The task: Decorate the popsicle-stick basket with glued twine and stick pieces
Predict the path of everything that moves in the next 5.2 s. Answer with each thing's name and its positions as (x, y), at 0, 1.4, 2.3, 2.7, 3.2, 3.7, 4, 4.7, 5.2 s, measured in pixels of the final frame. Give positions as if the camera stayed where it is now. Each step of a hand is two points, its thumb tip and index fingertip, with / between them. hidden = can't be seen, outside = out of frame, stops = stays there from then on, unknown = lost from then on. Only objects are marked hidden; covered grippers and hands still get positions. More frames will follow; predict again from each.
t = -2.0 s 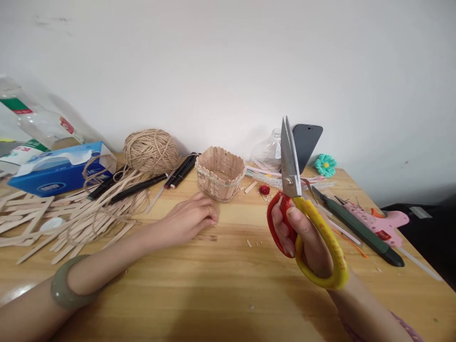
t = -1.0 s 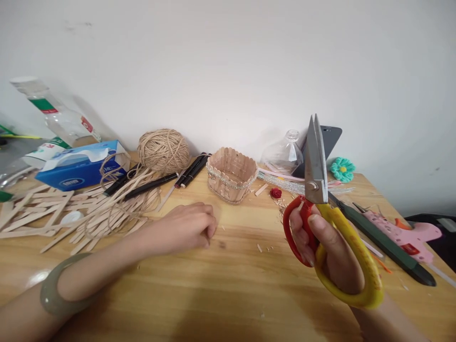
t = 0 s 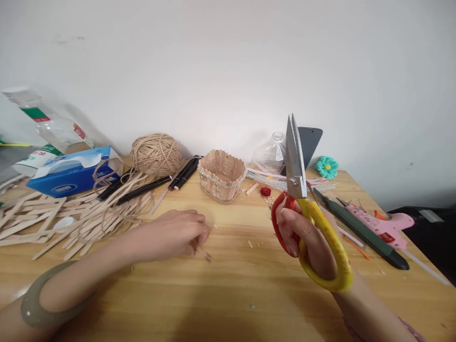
scissors with red and yellow handles: (299, 198) (292, 197) (268, 225) (248, 237) (241, 241) stops
flat wooden popsicle stick: (204, 253) (219, 232) (228, 228) (219, 225) (220, 234) (220, 233) (219, 235) (218, 239) (210, 240)
left hand: (193, 245)/(198, 249) (207, 234)/(212, 236) (229, 222)/(219, 222) (221, 210)/(211, 217) (223, 215)/(211, 221) (223, 216)/(209, 221) (223, 217)/(210, 222) stops
right hand: (277, 203)/(297, 239) (266, 209)/(286, 235) (232, 247)/(247, 243) (232, 257)/(231, 244) (228, 261)/(224, 250) (229, 262)/(224, 252) (229, 261)/(234, 260) (232, 266)/(228, 255) (232, 266)/(241, 263)

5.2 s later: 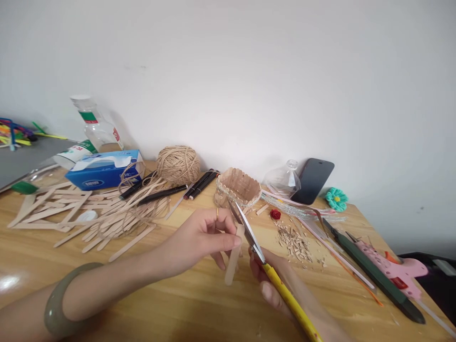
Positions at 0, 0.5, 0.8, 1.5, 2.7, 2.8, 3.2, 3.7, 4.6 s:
flat wooden popsicle stick: (234, 256) (225, 253) (222, 251) (221, 248) (221, 214) (219, 214) (222, 223) (220, 214) (227, 196)
left hand: (247, 239)/(232, 241) (241, 240)/(227, 239) (239, 240)/(227, 238) (238, 239)/(227, 238) (241, 221)/(241, 227) (239, 220)/(241, 230) (240, 228)/(245, 237) (236, 223)/(238, 234) (233, 215)/(227, 215)
right hand: (257, 284)/(256, 284) (260, 290)/(266, 285) (259, 289)/(268, 287) (258, 283)/(255, 282) (258, 277)/(260, 277) (254, 279)/(256, 277) (256, 281)/(246, 272) (254, 282)/(257, 279) (252, 279)/(257, 282)

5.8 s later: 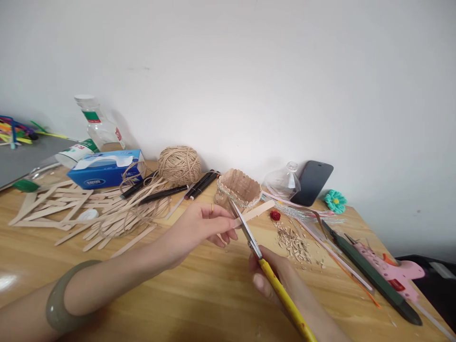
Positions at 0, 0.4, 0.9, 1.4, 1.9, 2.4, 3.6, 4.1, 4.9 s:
flat wooden popsicle stick: (254, 213) (256, 211) (253, 207) (247, 203) (244, 202) (240, 203) (251, 200) (247, 203) (253, 209)
left hand: (239, 221)/(238, 227) (241, 224)/(237, 238) (242, 225)/(236, 231) (243, 226)/(235, 233) (244, 228)/(235, 236) (245, 227)/(236, 236) (239, 219)/(232, 221) (243, 227)/(240, 232) (242, 234)/(234, 238)
right hand: (248, 273)/(256, 277) (248, 274)/(248, 272) (252, 272)/(254, 275) (250, 278)/(239, 266) (248, 276)/(236, 259) (250, 275)/(244, 272) (256, 279)/(260, 280) (254, 282)/(253, 279) (259, 287)/(261, 282)

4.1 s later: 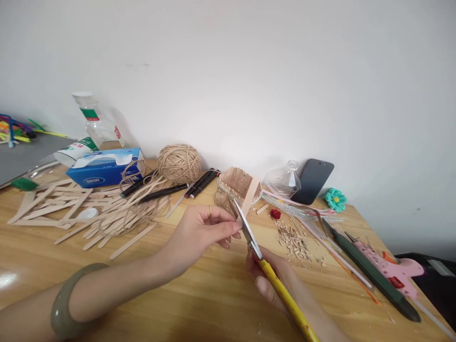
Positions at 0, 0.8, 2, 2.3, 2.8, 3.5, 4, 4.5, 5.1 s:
scissors with red and yellow handles: (260, 258) (264, 262) (259, 262) (262, 265) (256, 257) (284, 247) (286, 247) (285, 246) (267, 259)
flat wooden popsicle stick: (248, 201) (254, 208) (256, 212) (256, 213) (246, 212) (202, 207) stops
small wooden stick piece: hidden hidden hidden hidden hidden (247, 259) (253, 260) (251, 257) (246, 225)
left hand: (244, 226)/(241, 231) (243, 233)/(234, 237) (245, 236)/(238, 240) (243, 242)/(236, 243) (239, 236)/(233, 238) (246, 264)/(243, 266) (252, 263)/(246, 265) (250, 260)/(254, 252) (251, 226)/(238, 224)
right hand: (255, 280)/(254, 278) (260, 286)/(261, 280) (253, 286)/(245, 275) (254, 287)/(248, 275) (236, 275)/(254, 275) (250, 260)/(258, 255) (255, 261)/(266, 256) (251, 258)/(263, 256) (255, 281)/(249, 272)

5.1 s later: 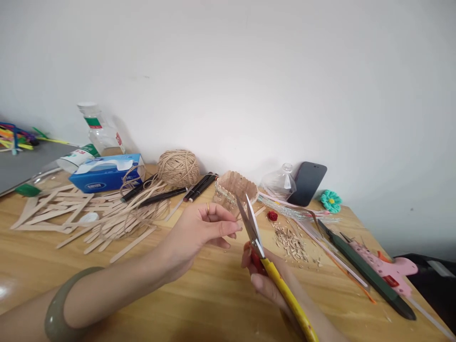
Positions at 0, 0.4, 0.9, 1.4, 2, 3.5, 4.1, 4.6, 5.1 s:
scissors with red and yellow handles: (262, 257) (260, 262) (260, 261) (260, 261) (261, 262) (279, 253) (276, 252) (309, 236) (338, 220)
small wooden stick piece: (241, 224) (239, 225) (239, 225) (239, 225) (238, 226) (245, 263) (244, 263) hidden hidden
left hand: (245, 225)/(233, 223) (246, 225)/(234, 228) (245, 225)/(234, 228) (243, 226)/(234, 229) (244, 227)/(232, 229) (248, 264)/(247, 260) (246, 265)/(245, 260) (226, 211)/(225, 211) (202, 206)/(202, 212)
right hand: (249, 277)/(246, 271) (244, 278)/(242, 271) (246, 276)/(245, 279) (246, 275)/(249, 282) (247, 277)/(259, 282) (246, 268)/(254, 265) (247, 268)/(256, 269) (271, 240)/(283, 245) (298, 219)/(311, 233)

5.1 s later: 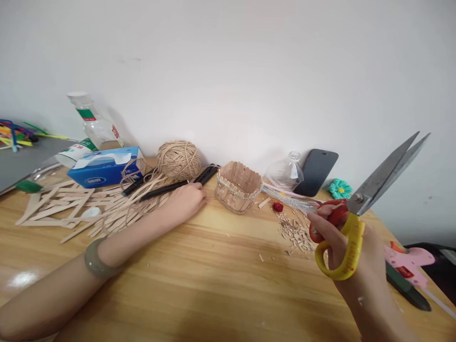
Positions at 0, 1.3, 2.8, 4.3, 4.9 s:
scissors with red and yellow handles: (354, 211) (266, 251) (267, 251) stops
flat wooden popsicle stick: hidden (244, 237) (240, 241) (227, 235) (228, 220)
left hand: (204, 198)/(205, 204) (251, 231)/(235, 228) (250, 233)/(235, 233) (243, 229)/(232, 228) (227, 221)/(224, 222)
right hand: (308, 210)/(322, 225) (254, 269)/(236, 247) (259, 270)/(253, 266) (259, 266)/(261, 268) (262, 272)/(272, 277)

